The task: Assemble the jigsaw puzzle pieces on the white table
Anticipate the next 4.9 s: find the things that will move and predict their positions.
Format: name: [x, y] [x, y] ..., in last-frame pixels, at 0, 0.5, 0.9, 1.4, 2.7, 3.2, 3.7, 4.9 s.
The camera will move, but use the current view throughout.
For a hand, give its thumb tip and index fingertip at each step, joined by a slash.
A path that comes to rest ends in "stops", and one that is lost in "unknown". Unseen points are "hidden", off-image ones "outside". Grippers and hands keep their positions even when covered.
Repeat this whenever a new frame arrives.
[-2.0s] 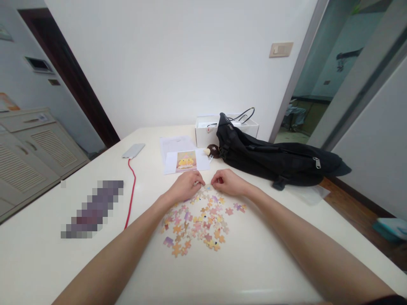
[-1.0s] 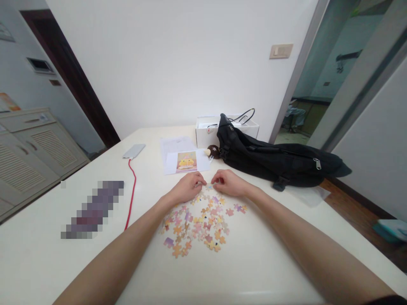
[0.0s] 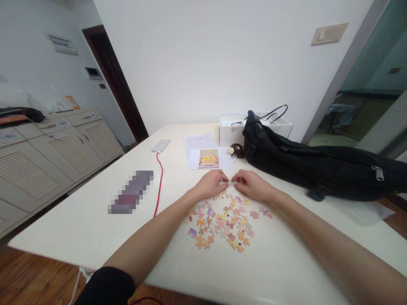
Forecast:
left hand: [228, 184]/[230, 183] [222, 183]/[227, 180] [222, 183]/[227, 179] [223, 183]/[227, 179] [223, 183]/[227, 180] [223, 183]/[227, 180] [218, 177]/[222, 174] [217, 182]/[217, 183]
right hand: [236, 184]/[232, 183] [238, 183]/[234, 181] [238, 183]/[234, 181] [238, 183]/[234, 181] [239, 183]/[234, 182] [239, 183]/[234, 181] [239, 180]/[235, 180] [241, 175]/[237, 175]

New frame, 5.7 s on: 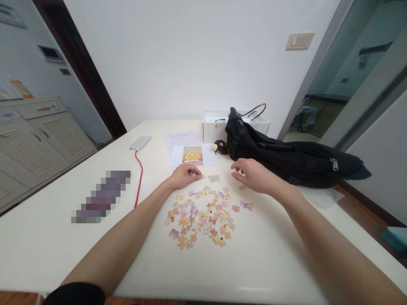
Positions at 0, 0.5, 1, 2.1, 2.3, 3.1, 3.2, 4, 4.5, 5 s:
right hand: [234, 172]/[231, 170] [234, 180]/[232, 175] [234, 183]/[230, 178] [234, 184]/[230, 179] [234, 184]/[230, 179] [233, 185]/[231, 179] [233, 185]/[230, 179] [233, 185]/[230, 178] [233, 184]/[231, 178] [238, 177]/[235, 176]

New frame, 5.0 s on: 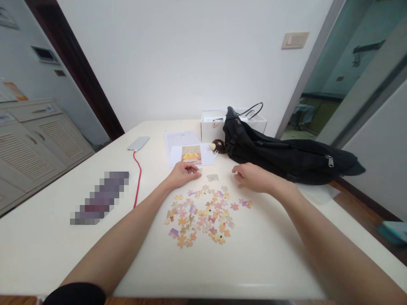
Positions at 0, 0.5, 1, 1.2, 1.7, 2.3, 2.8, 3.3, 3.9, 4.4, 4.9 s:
right hand: [237, 176]/[233, 175] [245, 178]/[240, 177] [238, 182]/[238, 185] [235, 179]/[232, 183] [235, 177]/[235, 181] [237, 179]/[232, 182] [236, 178]/[233, 182] [235, 179]/[233, 182] [236, 179]/[233, 183] [231, 182]/[230, 181] [202, 205]/[204, 211]

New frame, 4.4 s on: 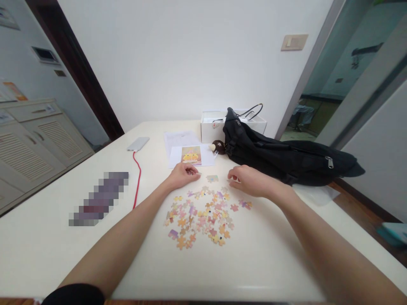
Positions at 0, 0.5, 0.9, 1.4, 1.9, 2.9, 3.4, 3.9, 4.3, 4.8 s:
right hand: [231, 183]/[230, 182] [202, 207]/[204, 213] [200, 204]/[203, 209] [209, 186]/[212, 192] [233, 163]/[232, 168] [234, 170]/[235, 175] [233, 171]/[234, 177] [232, 173]/[232, 178] stops

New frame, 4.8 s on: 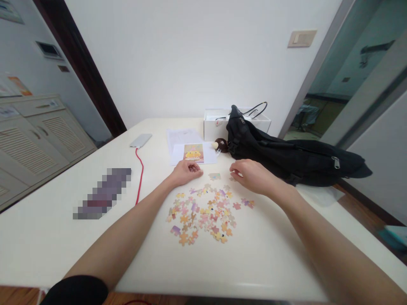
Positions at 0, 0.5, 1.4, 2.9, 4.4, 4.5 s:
right hand: [234, 173]/[234, 177] [234, 173]/[233, 177] [233, 174]/[232, 177] [230, 177]/[230, 180] [224, 181]/[223, 185] [214, 187]/[214, 191]

